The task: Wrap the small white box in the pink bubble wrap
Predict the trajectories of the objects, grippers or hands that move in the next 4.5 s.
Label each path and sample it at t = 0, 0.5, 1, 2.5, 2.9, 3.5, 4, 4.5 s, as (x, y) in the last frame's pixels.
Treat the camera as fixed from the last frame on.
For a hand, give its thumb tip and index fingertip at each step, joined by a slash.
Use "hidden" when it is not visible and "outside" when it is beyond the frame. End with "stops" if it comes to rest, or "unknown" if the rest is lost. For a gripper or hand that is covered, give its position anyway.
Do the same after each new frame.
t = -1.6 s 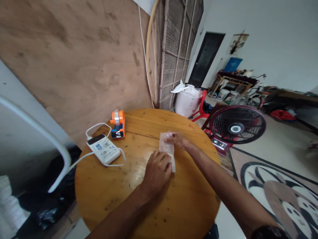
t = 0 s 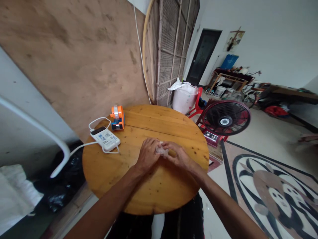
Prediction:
pink bubble wrap with small white box: (161, 150) (162, 153) (160, 152) (157, 152) (157, 153) (157, 155) (155, 155) (155, 153)
left hand: (159, 150)/(161, 149) (156, 156)/(163, 147) (157, 151)/(160, 147) (160, 151)/(161, 148) (160, 152)/(163, 148) (159, 155)/(163, 151) (158, 151)/(161, 150) (155, 147)/(160, 147)
right hand: (165, 156)/(162, 150) (167, 156)/(161, 151) (164, 151)/(163, 150) (162, 150)/(159, 154) (161, 151)/(160, 145) (163, 141)/(163, 144) (160, 148)/(158, 154) (163, 159)/(162, 148)

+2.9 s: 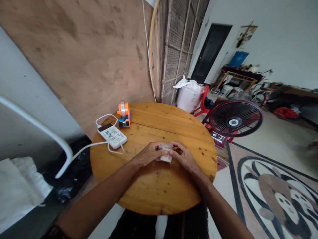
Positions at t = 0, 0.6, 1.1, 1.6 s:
right hand: (170, 151)/(168, 145) (172, 141)/(172, 144) (169, 149)/(167, 154) (172, 159)/(171, 148)

